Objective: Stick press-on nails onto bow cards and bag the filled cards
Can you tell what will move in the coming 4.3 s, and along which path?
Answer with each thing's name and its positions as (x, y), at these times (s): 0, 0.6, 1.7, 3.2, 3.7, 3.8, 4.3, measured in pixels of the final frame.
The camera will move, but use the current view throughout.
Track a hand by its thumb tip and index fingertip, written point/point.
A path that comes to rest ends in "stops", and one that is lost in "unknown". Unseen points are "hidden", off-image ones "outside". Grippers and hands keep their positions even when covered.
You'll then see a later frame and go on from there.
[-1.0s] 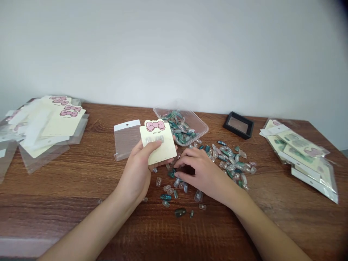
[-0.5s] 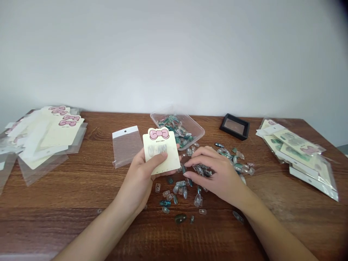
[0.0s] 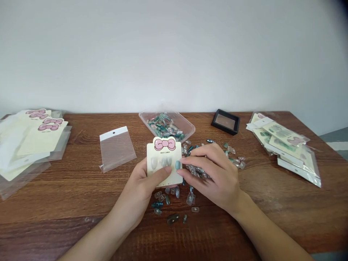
cream card with pink bow: (164, 163) (167, 165) (147, 154) (147, 154) (163, 167) (162, 167) (159, 164)
teal press-on nail: (178, 165) (178, 164) (156, 151) (158, 148) (172, 160) (172, 160) (169, 158)
clear glittery press-on nail: hidden hidden hidden (189, 162) (185, 177) (180, 183) (168, 183)
left hand: (173, 165)/(174, 157) (175, 167)/(178, 159) (160, 151)/(154, 137) (124, 140)/(150, 129) (143, 150)/(177, 151) (143, 150)/(177, 152) (141, 147)/(174, 148)
right hand: (181, 168)/(183, 162) (181, 167)/(183, 162) (202, 150)/(198, 147) (195, 161)/(191, 160) (193, 178)/(190, 183) (189, 184)/(185, 187) (180, 192)/(171, 189)

